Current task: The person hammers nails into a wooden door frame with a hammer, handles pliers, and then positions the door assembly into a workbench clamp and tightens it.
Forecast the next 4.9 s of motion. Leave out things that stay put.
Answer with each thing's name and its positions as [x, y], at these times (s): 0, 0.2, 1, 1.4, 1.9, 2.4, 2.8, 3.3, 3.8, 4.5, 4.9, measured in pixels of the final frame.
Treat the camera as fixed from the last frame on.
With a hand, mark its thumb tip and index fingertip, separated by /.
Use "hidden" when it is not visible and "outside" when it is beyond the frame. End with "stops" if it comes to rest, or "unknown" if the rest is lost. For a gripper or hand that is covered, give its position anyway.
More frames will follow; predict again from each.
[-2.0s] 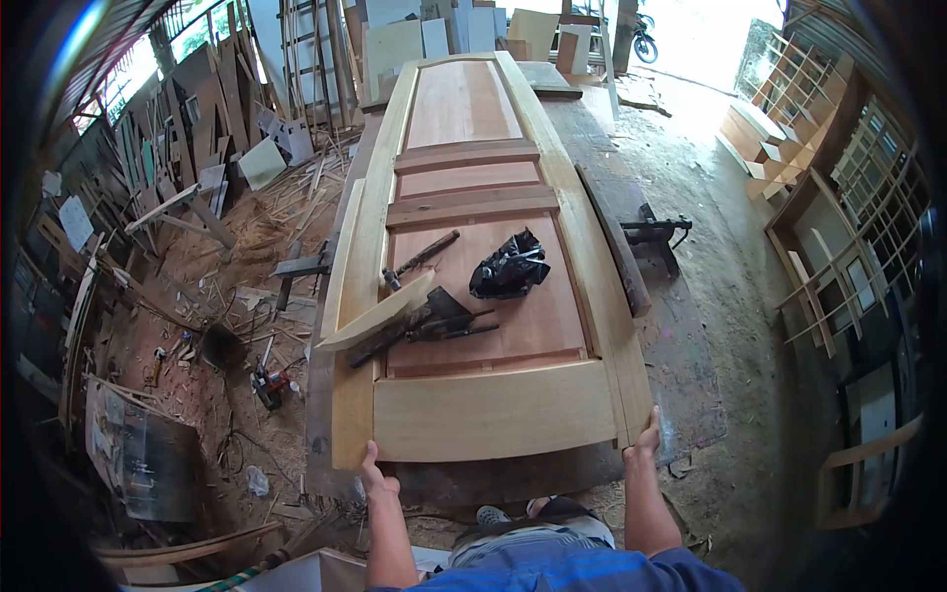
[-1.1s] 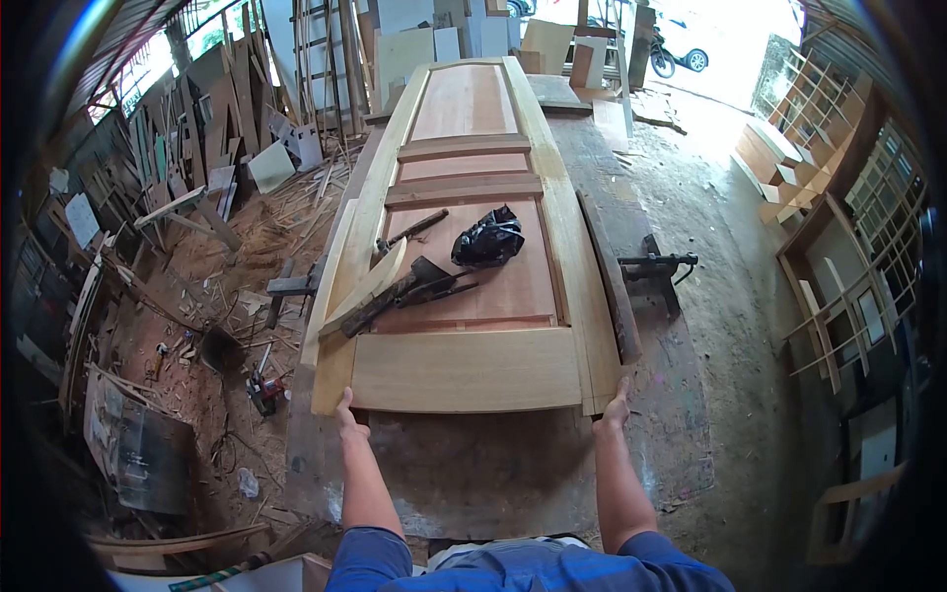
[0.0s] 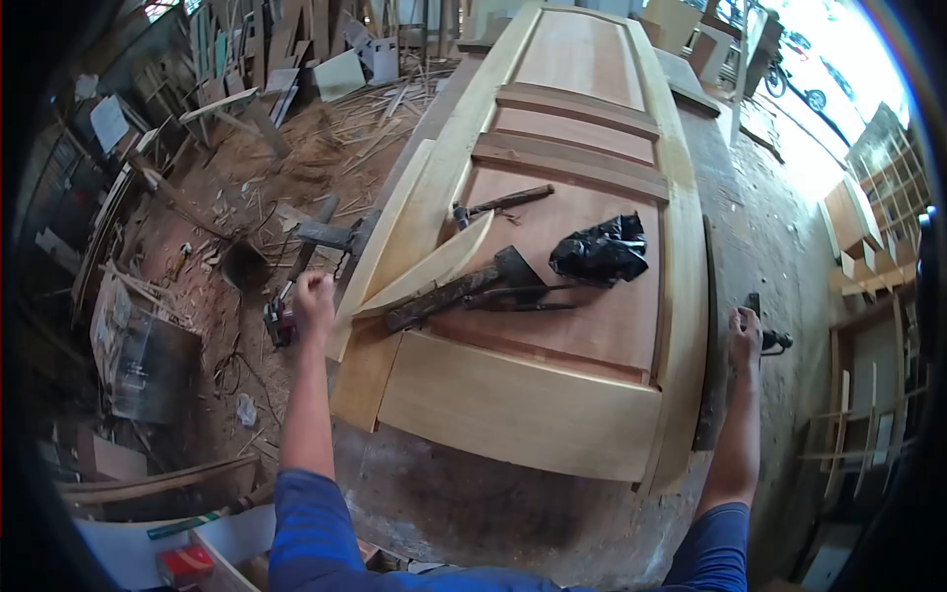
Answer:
wooden panel door: [559, 200] [559, 200] [559, 200] [559, 200] [559, 200] [559, 200] [559, 200] [559, 200] [557, 210] [568, 192] [569, 183]
long metal bar clamp with crank: [767, 340] [767, 340] [764, 333] [765, 351] [763, 384] [763, 398] [757, 397] [750, 398] stops
long pale wooden strip: [376, 244] [376, 244] [376, 244] [370, 246] [350, 283] [348, 295] [350, 305] stops
left hand: [328, 278]/[321, 276] [351, 240]/[340, 233] [395, 217]/[370, 219] [385, 236]/[347, 230] [366, 272]/[340, 269] [366, 281]/[349, 278] [320, 306]/[310, 299] [361, 411]/[373, 404] [379, 404]/[380, 396] [391, 366]/[395, 359] [392, 367]/[395, 362]
right hand: [736, 309]/[741, 310] [731, 297]/[732, 301] [727, 307]/[728, 312] [726, 325]/[724, 331] [723, 358]/[723, 363] [723, 372]/[724, 376] [749, 389]/[744, 386] [692, 523]/[662, 492] [649, 473]/[643, 463] [655, 434]/[650, 430] [654, 436]/[652, 427]

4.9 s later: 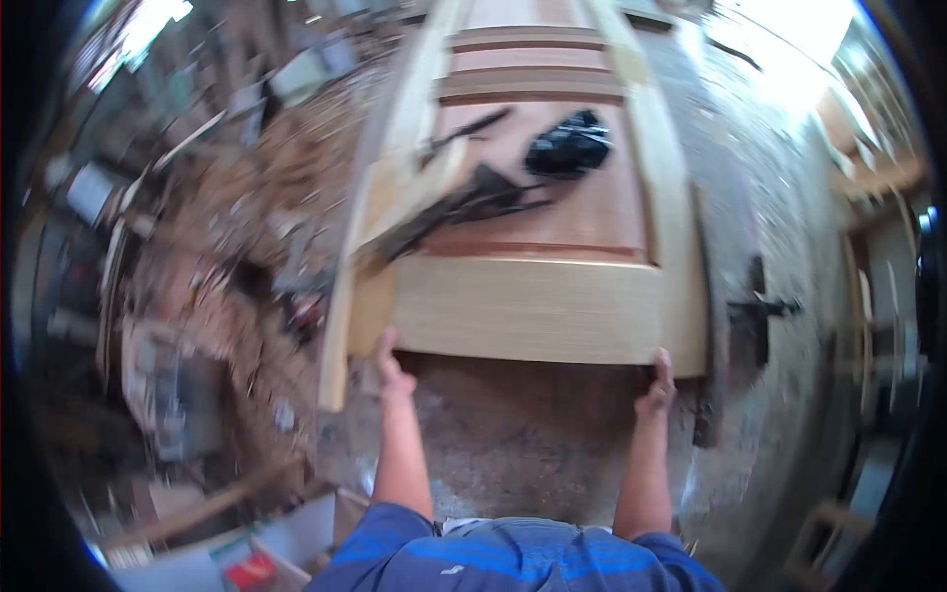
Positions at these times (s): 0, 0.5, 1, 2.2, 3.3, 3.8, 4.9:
long metal bar clamp with crank: [759, 308] [759, 308] [759, 308] [759, 308] [626, 285] [621, 261] [762, 310]
left hand: [387, 330]/[393, 327] [332, 345]/[322, 356] [338, 346]/[334, 361] [386, 397]/[359, 378] [284, 267]/[293, 278] [283, 269]/[291, 277] [370, 349]/[352, 309]
right hand: [662, 356]/[659, 347] [664, 353]/[661, 345] [662, 352]/[660, 341] [611, 365]/[605, 365] [361, 380]/[382, 360] [404, 363]/[421, 347] [474, 433]/[480, 427]

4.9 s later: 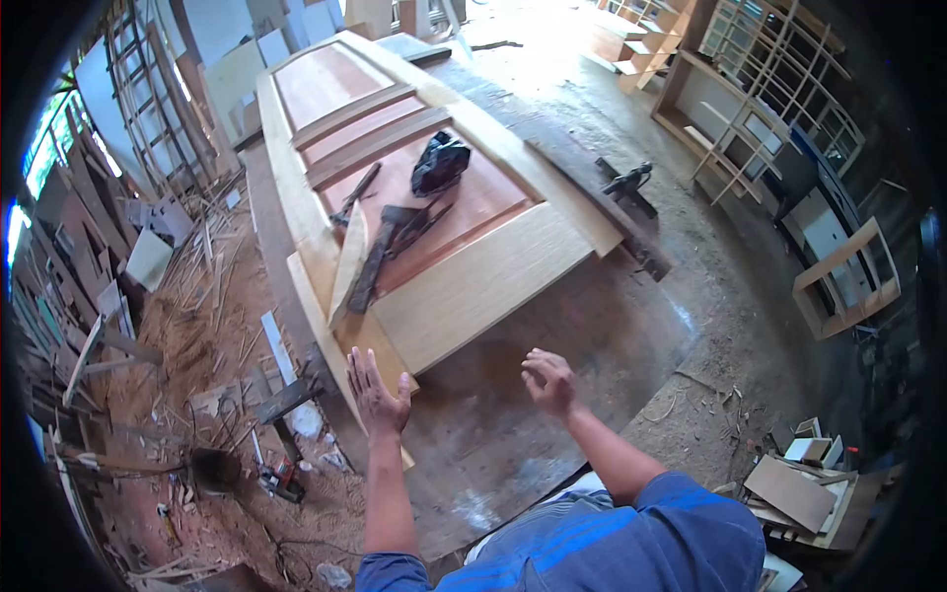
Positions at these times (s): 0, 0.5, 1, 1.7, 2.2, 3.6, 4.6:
left hand: [402, 379]/[368, 353] [495, 303]/[453, 291] [555, 243]/[521, 223] [556, 238]/[521, 220] [554, 242]/[520, 224] [553, 239]/[520, 224] [546, 243]/[516, 231]
right hand: [527, 374]/[528, 364] [690, 201]/[690, 199] [622, 161]/[622, 163] [629, 233]/[617, 217] [626, 236]/[617, 223] [661, 170]/[659, 169] [619, 173]/[618, 162]

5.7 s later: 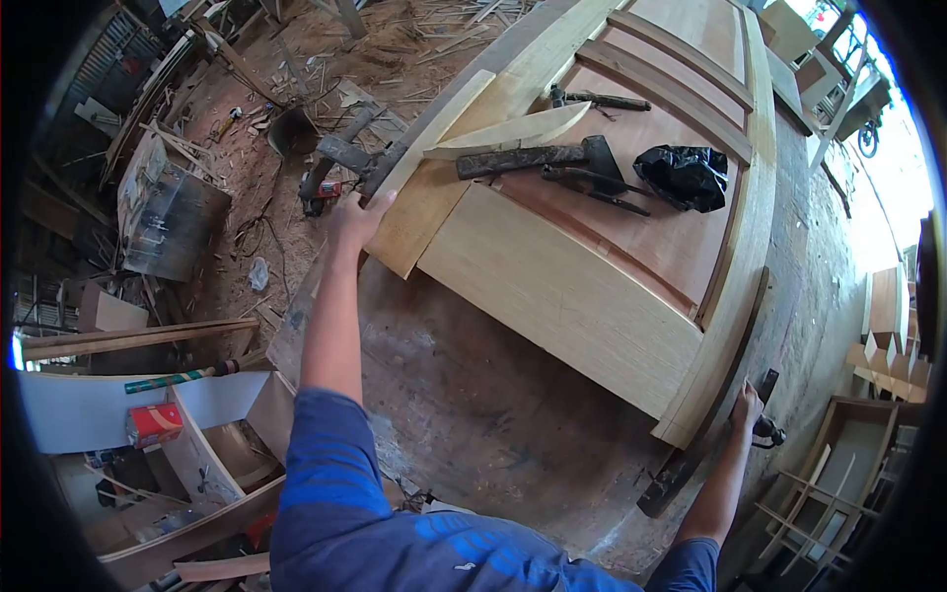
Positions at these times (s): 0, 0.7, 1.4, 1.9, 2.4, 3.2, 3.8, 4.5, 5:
wooden panel door: [639, 136] [639, 136] [639, 136] [639, 136] [639, 136] [652, 144] [654, 158] [636, 170] [636, 170]
long metal bar clamp with crank: [761, 425] [767, 425] [764, 423] [756, 441] [751, 452] stops
dark wooden plank: [728, 397] [728, 391] [721, 403] [712, 422] [702, 435] [705, 411] [705, 411] [706, 423] [707, 424]
long pale wooden strip: [414, 155] [419, 147] [419, 147] [405, 167] [389, 189] [360, 200] [360, 200] [375, 208] [388, 187]
left hand: [388, 197]/[371, 194] [412, 157]/[380, 142] [435, 157]/[402, 150] [416, 178]/[383, 173] [401, 200]/[370, 186] [409, 251]/[402, 263] [371, 280]/[378, 283] [397, 223]/[368, 197] [404, 201]/[364, 175]
right hand: [744, 382]/[745, 380] [735, 359]/[733, 369] [731, 368]/[729, 379] [722, 388]/[720, 393] [715, 399]/[723, 410] [687, 426]/[668, 418] [681, 468]/[663, 458] [729, 389]/[750, 389] [725, 382]/[743, 395]

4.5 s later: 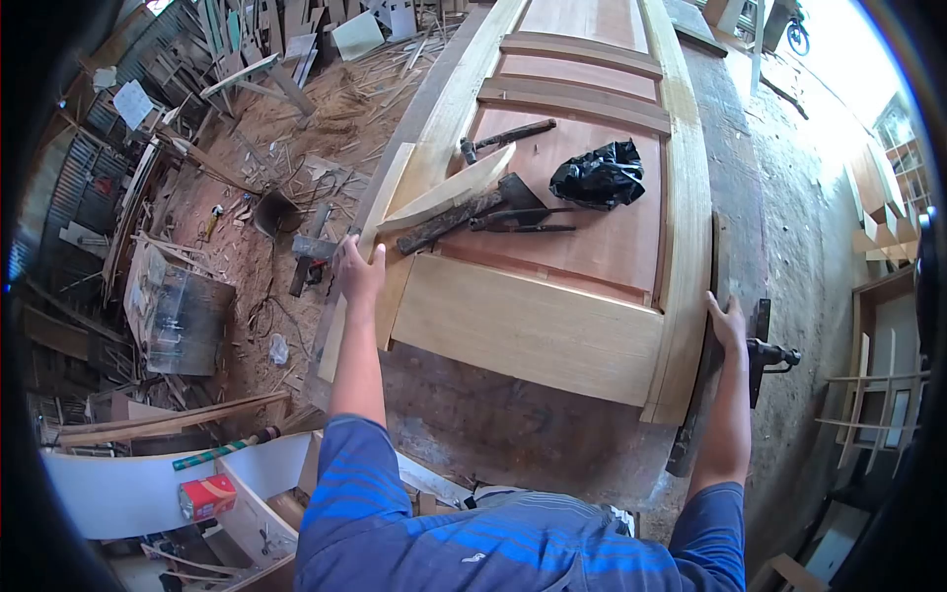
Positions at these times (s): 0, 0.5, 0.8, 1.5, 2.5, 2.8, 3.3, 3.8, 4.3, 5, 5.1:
wooden panel door: [562, 145] [562, 145] [562, 145] [562, 145] [562, 145] [564, 139] [566, 141] [561, 141] [582, 150] stops
long metal bar clamp with crank: [765, 354] [765, 354] [765, 354] [765, 354] [765, 354] [752, 372] [757, 388] [752, 374] [753, 373] [745, 376] [746, 378]
dark wooden plank: [713, 343] [714, 343] [710, 342] [714, 359] [717, 371] [717, 371] [717, 371] [717, 371] [717, 371] [694, 368] [696, 371]
long pale wooden strip: [364, 249] [370, 229] [368, 234] [354, 253] [348, 283] stops
left hand: [380, 247]/[353, 234] [382, 230]/[347, 220] [378, 233]/[347, 219] [368, 257]/[342, 239] [497, 378]/[477, 382] [509, 354]/[496, 359] [502, 352]/[497, 353] [493, 352]/[482, 356] [684, 359]/[665, 327] [685, 446]/[665, 442] [692, 441]/[672, 438]
right hand: [707, 294]/[733, 291] [703, 291]/[731, 300] [704, 295]/[728, 306] [704, 309]/[729, 323] [807, 385]/[809, 393] [799, 360]/[788, 366] [795, 382]/[785, 395] [788, 369]/[777, 380] [788, 371]/[777, 384] [789, 372]/[770, 381] [781, 390]/[765, 392]

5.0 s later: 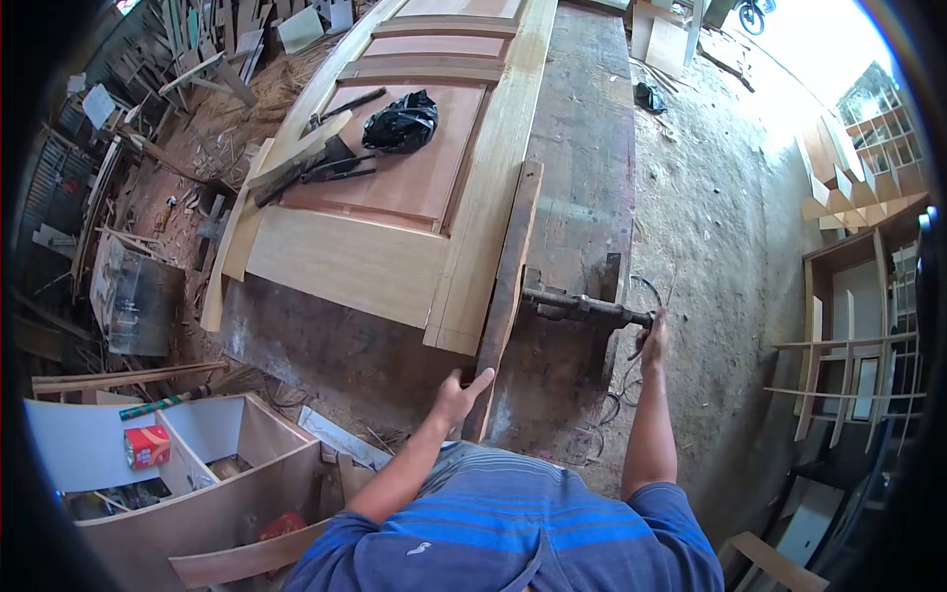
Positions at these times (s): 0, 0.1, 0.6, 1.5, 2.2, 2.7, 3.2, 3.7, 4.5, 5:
long metal bar clamp with crank: [584, 306] [585, 308] [605, 315] [591, 306] [578, 312] [581, 309] [585, 309] [589, 309] [581, 320] [583, 315]
left hand: [489, 373]/[480, 372] [492, 367]/[486, 368] [516, 347]/[490, 308] [526, 322]/[507, 263] [517, 311]/[486, 265] [341, 274]/[351, 302] [342, 273]/[358, 295] [341, 274]/[356, 297] [342, 274]/[359, 292] [339, 276]/[358, 302]
right hand: [661, 309]/[641, 321] [650, 329]/[634, 334] [727, 316]/[696, 311] [640, 393]/[636, 377] [645, 294]/[646, 280] [642, 331]/[629, 340] [654, 346]/[631, 363] [648, 308]/[642, 320] [649, 320]/[644, 332] [650, 309]/[643, 326]

